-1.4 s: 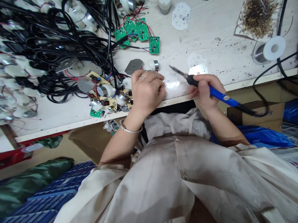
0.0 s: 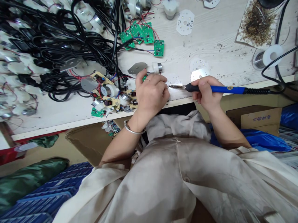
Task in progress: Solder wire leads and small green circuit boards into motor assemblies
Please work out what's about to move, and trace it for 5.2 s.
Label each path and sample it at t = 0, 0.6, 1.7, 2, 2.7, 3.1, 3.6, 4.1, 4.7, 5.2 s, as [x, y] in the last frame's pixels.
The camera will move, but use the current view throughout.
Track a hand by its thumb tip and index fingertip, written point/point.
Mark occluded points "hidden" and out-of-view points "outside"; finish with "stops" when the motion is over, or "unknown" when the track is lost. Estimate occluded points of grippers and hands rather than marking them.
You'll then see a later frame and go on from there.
blue soldering iron: [210, 89] [211, 89] [218, 74] [208, 77] [197, 78] [191, 83] [244, 76] [255, 55] [254, 52] [262, 63]
white LED plate: [175, 90] [175, 90] [165, 71] [149, 65] [101, 45] stops
white LED plate: [200, 75] [200, 75] [204, 73] [189, 72] [180, 82] [181, 81] stops
small green circuit board: [159, 48] [159, 48] [159, 48] [159, 48] [158, 63] [154, 63] [147, 63] [138, 63] stops
left hand: [165, 86]/[167, 90] [164, 86]/[167, 90] [152, 74]/[151, 77] [117, 61]/[118, 59] [166, 62]/[159, 57] [165, 72]/[166, 69] [169, 75]/[170, 78] [172, 75]/[171, 77] [171, 75]/[172, 79] [173, 76]/[173, 80]
right hand: [203, 78]/[191, 85] [208, 78]/[195, 84] [201, 82]/[209, 62] [193, 81]/[205, 57] [188, 88]/[184, 74] [184, 88]/[181, 74] [240, 68]/[244, 50] [262, 33]/[257, 28] [257, 33]/[253, 30] [268, 41]/[259, 36]

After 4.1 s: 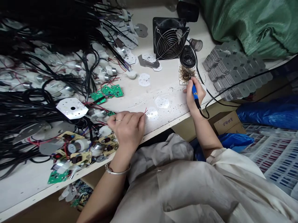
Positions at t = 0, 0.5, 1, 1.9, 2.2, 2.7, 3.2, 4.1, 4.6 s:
blue soldering iron: [194, 90] [194, 89] [198, 96] [182, 122] [180, 121] [178, 119] [178, 119] [196, 86] [194, 85]
left hand: [143, 115]/[144, 116] [143, 115]/[144, 117] [144, 116]/[145, 118] [145, 117]/[146, 121] [144, 118]/[145, 122] [144, 118]/[145, 121] [144, 118]/[145, 122] [146, 116]/[147, 119] [145, 119]/[146, 123]
right hand: [190, 82]/[189, 77] [189, 81]/[188, 77] [194, 86]/[191, 82] [177, 116]/[172, 115] [172, 114]/[168, 118] [169, 113]/[166, 117] [170, 113]/[167, 116] [190, 78]/[191, 75] [189, 79]/[189, 74]

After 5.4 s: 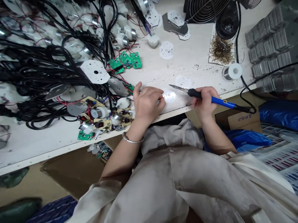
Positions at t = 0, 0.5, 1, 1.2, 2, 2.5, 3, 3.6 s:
blue soldering iron: [207, 98] [201, 100] [203, 99] [203, 99] [186, 100] [183, 104] [182, 101] [181, 99]
small green circuit board: [131, 88] [131, 88] [131, 88] [132, 87] [147, 89] stops
small motor with white housing: hidden hidden hidden hidden hidden outside [61, 112] [140, 92]
left hand: [161, 95]/[162, 101] [160, 95]/[160, 100] [159, 96]/[160, 100] [159, 96]/[161, 100] outside outside unknown
right hand: [206, 86]/[198, 90] [194, 92]/[187, 97] [198, 90]/[190, 95] [198, 91]/[191, 91] [176, 106]/[179, 92] [175, 105]/[175, 93] [173, 102]/[173, 91] [173, 101]/[172, 89]

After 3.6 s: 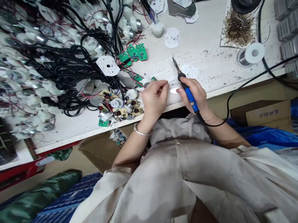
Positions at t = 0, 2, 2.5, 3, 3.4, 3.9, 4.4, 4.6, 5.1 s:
blue soldering iron: [186, 89] [205, 98] [187, 90] [202, 100] [201, 99] [201, 99] [205, 98] [206, 97] [204, 100]
left hand: [166, 84]/[168, 84] [163, 88]/[165, 90] [163, 88]/[165, 90] [163, 89]/[164, 91] [163, 89]/[164, 91] [163, 89]/[165, 91] [163, 89]/[164, 90] [166, 86]/[166, 89] [162, 89]/[163, 91]
right hand: [178, 92]/[177, 79] [198, 92]/[193, 88] [182, 94]/[180, 85] [197, 94]/[189, 93] [194, 93]/[188, 92] [194, 93]/[188, 93] [203, 93]/[196, 89] [204, 92]/[199, 87] [198, 92]/[191, 93]

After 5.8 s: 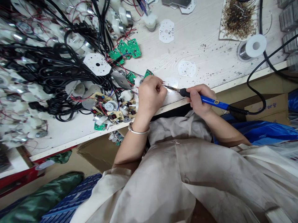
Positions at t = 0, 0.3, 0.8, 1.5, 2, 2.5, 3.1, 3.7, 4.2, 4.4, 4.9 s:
blue soldering iron: [200, 98] [201, 97] [204, 97] [201, 69] [190, 81] [193, 80] [244, 53] [248, 51] [185, 86] [182, 86] [207, 93]
white LED plate: [171, 85] [171, 85] [171, 85] [150, 98] [107, 109] [122, 106] stops
white LED plate: [187, 69] [187, 69] [187, 69] [187, 69] [179, 81] [176, 83] [178, 78] [178, 78] [174, 83] stops
small green circuit board: [149, 74] [149, 74] [149, 74] [146, 81] [144, 98] [144, 98] hidden hidden hidden hidden hidden
small green circuit board: [135, 48] [135, 48] [135, 48] [135, 48] [135, 48] hidden hidden hidden [141, 77] stops
small motor with white housing: [138, 81] [138, 81] [138, 81] [117, 87] [98, 92] hidden hidden hidden hidden hidden hidden
left hand: [160, 88]/[160, 90] [159, 88]/[160, 90] [159, 88]/[160, 91] [135, 94]/[138, 98] [91, 101]/[98, 98] [145, 39]/[142, 41] [150, 64]/[147, 68] [159, 76]/[160, 81] [166, 82]/[167, 84] [166, 83]/[168, 87] [164, 85]/[166, 91]
right hand: [190, 91]/[185, 92] [191, 90]/[186, 91] [199, 90]/[190, 89] [196, 76]/[191, 60] [185, 88]/[182, 74] [182, 86]/[182, 72] [240, 40]/[238, 29] [245, 34]/[241, 29] [178, 90]/[174, 80] [173, 88]/[168, 77] [201, 84]/[191, 88]

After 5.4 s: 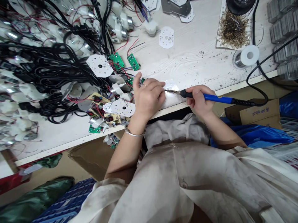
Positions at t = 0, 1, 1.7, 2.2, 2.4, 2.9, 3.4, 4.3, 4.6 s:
blue soldering iron: [202, 96] [181, 94] [181, 94] [179, 94] [179, 95] [200, 100] [194, 101] [180, 94] [181, 93]
small green circuit board: [142, 81] [146, 83] [138, 82] [133, 82] [133, 81] [135, 84] [135, 83] [138, 84] [145, 80]
left hand: [163, 89]/[165, 95] [153, 92]/[151, 94] [161, 83]/[159, 81] [160, 85]/[161, 87] [161, 87]/[161, 89] [161, 87]/[163, 91] [160, 87]/[162, 90] [161, 88]/[162, 93] [142, 75]/[143, 75]
right hand: [194, 89]/[185, 92] [175, 96]/[170, 87] [175, 94]/[171, 86] [173, 94]/[168, 86] [172, 95]/[167, 85] [193, 94]/[186, 92] [185, 97]/[180, 97] [174, 97]/[170, 86] [175, 94]/[172, 85]

